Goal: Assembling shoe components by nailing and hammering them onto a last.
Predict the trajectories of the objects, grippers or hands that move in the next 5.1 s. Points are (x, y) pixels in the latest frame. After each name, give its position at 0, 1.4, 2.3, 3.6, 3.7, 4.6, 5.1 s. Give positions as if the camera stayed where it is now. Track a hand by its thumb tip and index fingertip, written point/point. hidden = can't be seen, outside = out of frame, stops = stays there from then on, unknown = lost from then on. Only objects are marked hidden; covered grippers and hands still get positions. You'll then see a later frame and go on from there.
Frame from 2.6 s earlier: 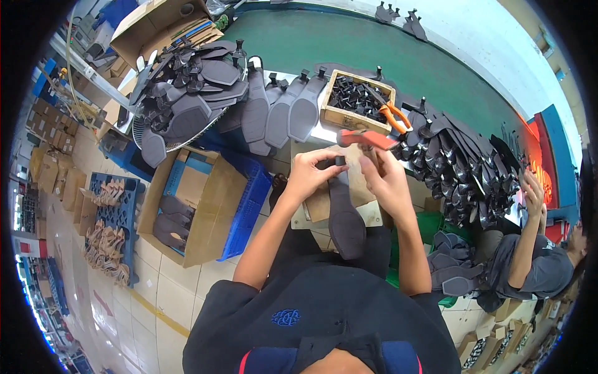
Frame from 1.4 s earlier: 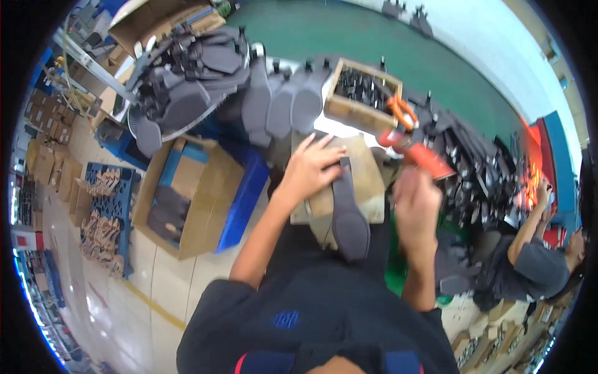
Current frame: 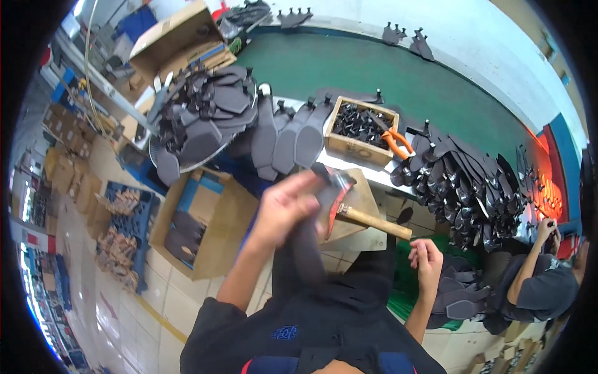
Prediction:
red-headed hammer with wooden handle: (360, 217) (369, 238) (427, 257) (413, 227) (422, 225) (431, 240) (389, 180)
dark grey heeled shoe sole: (306, 234) hidden (288, 143) stops
dark grey heeled shoe sole: hidden (393, 70) (356, 239) (350, 239) (350, 239) (350, 239) (341, 242)
small black heel tip: hidden hidden hidden (328, 111) (349, 129) (375, 254) (357, 189)
left hand: (320, 202)/(322, 176) (388, 68)/(385, 63) (348, 192)/(320, 157) (336, 118)/(333, 102) (352, 129)/(346, 107) (365, 272)/(378, 281) (348, 202)/(338, 177)
right hand: (416, 245)/(410, 246) (372, 238)/(378, 237) (404, 260)/(405, 267) (389, 229)/(386, 234) (398, 228)/(390, 220) (378, 262)/(378, 246) (362, 202)/(363, 196)

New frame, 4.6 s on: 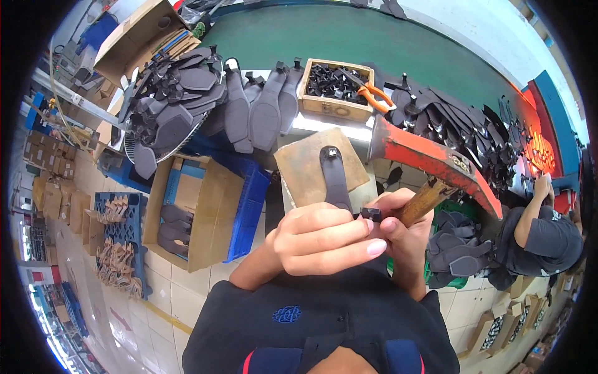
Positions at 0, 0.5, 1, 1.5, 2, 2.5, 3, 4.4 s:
red-headed hammer with wooden handle: (430, 192) (376, 136) (344, 154) (341, 158) (343, 145) (361, 164) (441, 185) (353, 180)
dark grey heeled shoe sole: (335, 187) (334, 207) (336, 208) (336, 210) (336, 208) (335, 210) (339, 208) (319, 205)
small black heel tip: (371, 214) (344, 151) (340, 151) (337, 152) (333, 152) (334, 153) (335, 154) hidden
left hand: (361, 234)/(376, 241) (336, 165)/(324, 141) (337, 161)/(337, 150) (335, 163)/(334, 150) (334, 161)/(333, 150) (334, 163)/(332, 149) (337, 178)/(324, 139) (312, 187)/(316, 171)
right hand: (374, 222)/(373, 205) (351, 162)/(351, 157) (344, 159)/(341, 144) (347, 163)/(342, 148) (346, 160)/(346, 148) (367, 193)/(370, 177) (393, 194)/(390, 179) (440, 179)/(429, 173)

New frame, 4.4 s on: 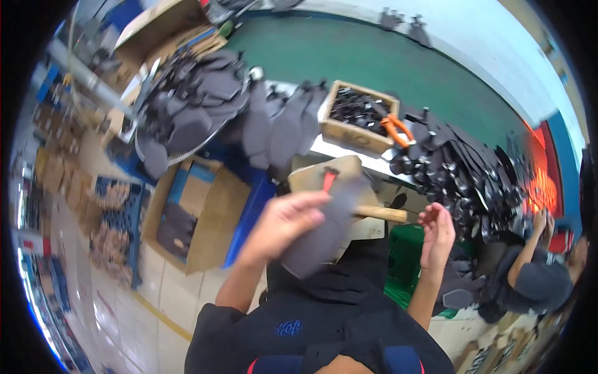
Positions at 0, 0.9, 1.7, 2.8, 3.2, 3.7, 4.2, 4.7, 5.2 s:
red-headed hammer with wooden handle: (360, 209) (360, 209) (370, 213) (426, 229) (422, 227) (420, 225) (411, 182) (349, 167) (349, 169)
dark grey heeled shoe sole: (322, 229) (266, 117) (254, 116) stops
dark grey heeled shoe sole: hidden hidden (315, 221) (332, 227) (332, 227) (332, 227) (326, 217) (332, 228) (334, 232)
small black heel tip: hidden hidden hidden hidden (356, 111) (368, 230) (362, 195) (331, 174) (332, 178)
left hand: (318, 214)/(323, 197) (339, 124)/(337, 99) (320, 185)/(290, 139) (340, 117)/(347, 113) (354, 119)/(353, 115) (359, 241)/(356, 222) (332, 172)/(315, 147) (334, 187)/(328, 175) (331, 186)/(327, 173)
right hand: (441, 210)/(431, 203) (528, 153)/(530, 160) (387, 226)/(389, 215) (409, 234)/(403, 234) (407, 227)/(406, 212) (369, 239)/(367, 221) (366, 202)/(367, 198) (340, 179)/(338, 163) (347, 187)/(349, 177)

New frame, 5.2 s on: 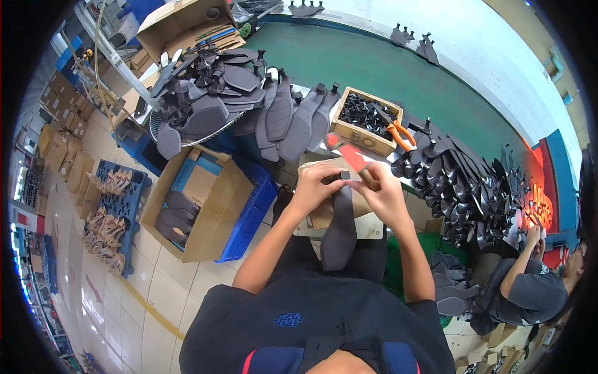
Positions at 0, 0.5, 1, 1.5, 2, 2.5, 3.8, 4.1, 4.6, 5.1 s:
red-headed hammer with wooden handle: (361, 168) (405, 185) (395, 194) (344, 194) (351, 205) (351, 205) (351, 205) (349, 205) (353, 207) (425, 258)
dark grey heeled shoe sole: (340, 229) (338, 228) (339, 226) (355, 290) (345, 311) (339, 324) hidden hidden hidden hidden
dark grey heeled shoe sole: hidden hidden hidden hidden hidden hidden hidden (424, 106) (414, 65) (331, 208)
small black heel tip: (345, 175) (341, 177) (342, 176) (370, 248) (372, 277) (375, 300) hidden hidden hidden hidden
left hand: (342, 184)/(340, 171) (341, 188)/(339, 171) (343, 200)/(332, 157) (367, 263)/(358, 261) (364, 288)/(368, 287) (358, 313)/(363, 315) (421, 121)/(414, 116) (438, 97)/(440, 96) (380, 43)/(413, 38) (340, 161)/(351, 154)
right hand: (358, 183)/(361, 174) (400, 218)/(401, 194) (391, 222)/(395, 210) (359, 209)/(358, 186) (375, 285)/(367, 266) (372, 311)/(375, 290) (419, 253)/(415, 246) (406, 225)/(409, 216) (361, 226)/(378, 218) (407, 248)/(405, 263)

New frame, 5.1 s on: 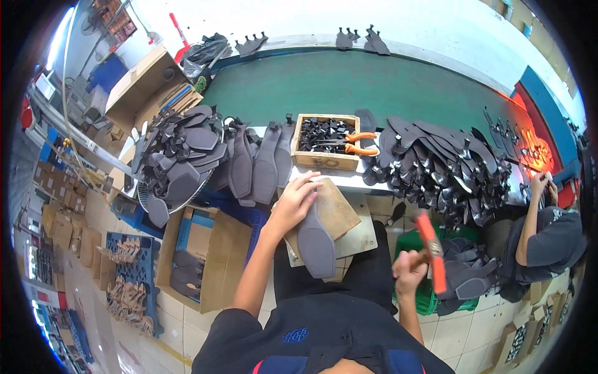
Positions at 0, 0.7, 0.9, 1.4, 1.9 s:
red-headed hammer with wooden handle: (425, 255) (448, 255) (442, 247) (420, 227) (422, 232)
left hand: (310, 190)/(318, 180) (312, 133)/(310, 130) (308, 133)/(307, 128) (314, 136)/(312, 135) (309, 130)/(311, 127)
right hand: (402, 252)/(404, 266) (432, 250)/(429, 268) (426, 242)/(424, 260) (398, 225)/(400, 244) (400, 231)/(403, 248)

